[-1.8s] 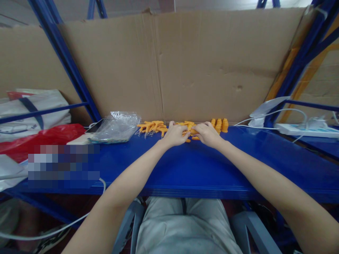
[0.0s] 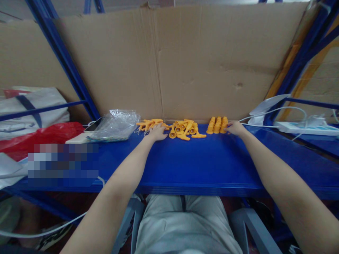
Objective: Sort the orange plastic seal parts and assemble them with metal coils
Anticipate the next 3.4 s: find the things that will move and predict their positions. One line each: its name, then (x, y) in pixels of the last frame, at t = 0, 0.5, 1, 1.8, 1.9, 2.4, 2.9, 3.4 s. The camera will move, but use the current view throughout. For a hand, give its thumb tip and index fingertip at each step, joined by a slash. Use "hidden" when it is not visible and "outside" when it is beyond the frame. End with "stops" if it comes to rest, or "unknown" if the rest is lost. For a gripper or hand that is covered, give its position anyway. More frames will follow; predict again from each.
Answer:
orange corkscrew handle with metal coil: hidden hidden (170, 129) (186, 118) (182, 116) (180, 116) (179, 123) (182, 127)
orange plastic sleeve: (172, 134) (172, 134) (173, 131) (192, 124) (192, 124) (197, 126) stops
left hand: (166, 135)/(167, 129) (167, 130)/(173, 128) (170, 130)/(174, 128) (188, 126)/(188, 126) (192, 129)/(191, 130) (189, 128)/(192, 121) (183, 129)/(188, 129) (186, 131)/(186, 133)
right hand: (224, 129)/(223, 128) (228, 122)/(227, 121) (215, 120)/(215, 121) (191, 121)/(190, 130) (191, 119)/(186, 131) (194, 120)/(195, 126) (192, 131)/(190, 128) (193, 132)/(190, 126)

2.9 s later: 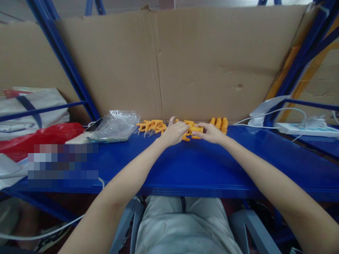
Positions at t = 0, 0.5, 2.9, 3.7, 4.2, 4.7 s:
orange corkscrew handle with metal coil: (179, 124) (182, 128) (163, 128) hidden hidden hidden
orange plastic sleeve: hidden hidden (187, 131) (187, 131) (187, 132) (194, 128)
left hand: (183, 130)/(188, 130) (186, 131)/(186, 134) (168, 135)/(167, 129) (180, 134)/(183, 131) (182, 137)/(183, 137) (189, 131)/(187, 134)

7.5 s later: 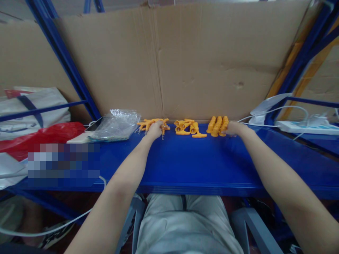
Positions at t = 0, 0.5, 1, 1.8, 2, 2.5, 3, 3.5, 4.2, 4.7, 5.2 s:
orange corkscrew handle with metal coil: (199, 135) (199, 135) (199, 135) (199, 135) (199, 135) (199, 135) (199, 135) (196, 136) (189, 129) (187, 120) (184, 127)
orange plastic sleeve: hidden hidden hidden hidden hidden hidden hidden (192, 131) (194, 128) (198, 126) (196, 124)
left hand: (161, 127)/(165, 126) (164, 130)/(166, 130) (159, 129)/(162, 125) (165, 134)/(169, 132) (166, 133)/(167, 130) (166, 130)/(165, 126) (172, 130)/(173, 125) (188, 135)/(191, 134) (189, 132)/(188, 134) (185, 127)/(188, 114) (186, 130)/(187, 121)

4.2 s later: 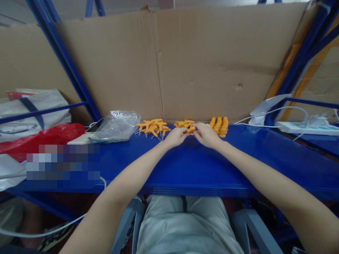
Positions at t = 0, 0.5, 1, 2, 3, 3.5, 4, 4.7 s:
orange corkscrew handle with metal coil: (189, 131) (186, 122) (184, 128) (184, 133) (185, 132) (183, 132) (184, 132) (162, 118)
orange plastic sleeve: (193, 129) (198, 127) (195, 125) (195, 128) (196, 126) (196, 129) (198, 127) (215, 121)
left hand: (189, 133)/(188, 135) (185, 128)/(188, 115) (186, 131)/(187, 122) (191, 139)/(186, 131) (189, 128)/(188, 137) (185, 125)/(187, 136) (188, 124)/(188, 135) (167, 116)/(167, 121)
right hand: (194, 132)/(189, 129) (194, 130)/(192, 127) (197, 127)/(194, 128) (197, 131)/(193, 130) (199, 126)/(195, 127) (196, 130)/(194, 128) (199, 126)/(196, 127) (207, 121)/(208, 122)

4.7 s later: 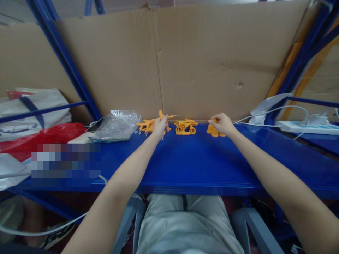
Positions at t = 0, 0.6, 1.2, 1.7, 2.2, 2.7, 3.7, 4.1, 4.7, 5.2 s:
orange plastic sleeve: (215, 121) (208, 131) (209, 131) (209, 132) (209, 132) (208, 132) hidden hidden hidden hidden
orange plastic sleeve: (192, 130) (192, 130) (192, 130) (192, 130) (192, 130) (192, 130) (192, 130) (192, 130) (193, 128) (198, 125)
left hand: (167, 115)/(167, 120) (166, 116)/(165, 120) (166, 115)/(164, 119) (162, 114)/(160, 112) (163, 116)/(161, 117) (168, 130)/(171, 126) (168, 131)/(166, 124) (169, 131)/(168, 124) (179, 135)/(184, 133) (180, 134)/(181, 136)
right hand: (208, 120)/(209, 121) (205, 126)/(205, 126) (206, 127)/(205, 127) (207, 132)/(203, 127) (205, 133)/(201, 128) (204, 134)/(200, 129) (196, 136)/(189, 130) (195, 135)/(190, 132) (197, 132)/(192, 128) (197, 128)/(197, 128)

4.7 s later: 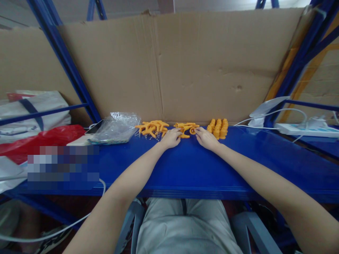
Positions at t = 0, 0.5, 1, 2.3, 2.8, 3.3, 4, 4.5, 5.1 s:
orange plastic sleeve: (193, 131) (197, 128) (204, 121) (192, 127) (193, 127) (192, 128) (192, 128) (192, 129) (194, 130)
orange corkscrew handle with metal coil: hidden hidden (209, 132) (179, 128) (180, 129) (180, 130) (178, 134) (178, 133) (182, 132)
left hand: (179, 138)/(183, 135) (179, 137)/(181, 139) (183, 139)/(189, 136) (179, 129)/(184, 128) (185, 131)/(185, 131) (185, 132)/(184, 133) (186, 132)/(184, 136) (185, 133)/(182, 137) (188, 134)/(185, 137)
right hand: (196, 134)/(192, 131) (197, 130)/(196, 130) (202, 122)/(202, 123) (195, 123)/(198, 127) (195, 122)/(198, 130) (194, 123)/(199, 131) (194, 124)/(199, 130) (192, 133)/(192, 128) (193, 132)/(190, 133)

